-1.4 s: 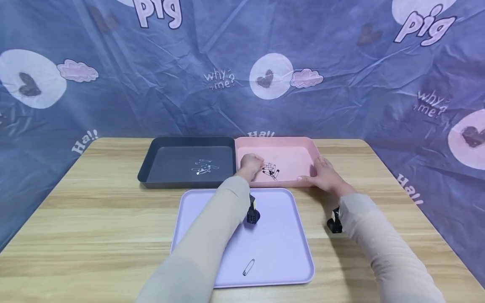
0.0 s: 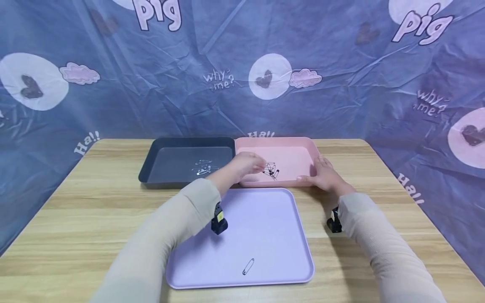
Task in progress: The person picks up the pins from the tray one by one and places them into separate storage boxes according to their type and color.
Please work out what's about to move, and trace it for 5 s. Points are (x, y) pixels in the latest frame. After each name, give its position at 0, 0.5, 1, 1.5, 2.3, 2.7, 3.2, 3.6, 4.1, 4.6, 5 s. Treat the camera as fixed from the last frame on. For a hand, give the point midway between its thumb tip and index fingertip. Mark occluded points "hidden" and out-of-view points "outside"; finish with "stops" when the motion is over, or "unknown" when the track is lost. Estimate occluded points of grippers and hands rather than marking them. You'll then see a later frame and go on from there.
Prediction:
black safety pin: (249, 267) (249, 267) (249, 267) (249, 267) (247, 265) (242, 256) (236, 246) (243, 228) (249, 203) (259, 171) (262, 169)
left hand: (270, 164) (267, 187) (263, 209) (257, 239) (251, 265) (248, 262) (247, 246) (249, 225) (255, 199) (262, 168) (265, 164)

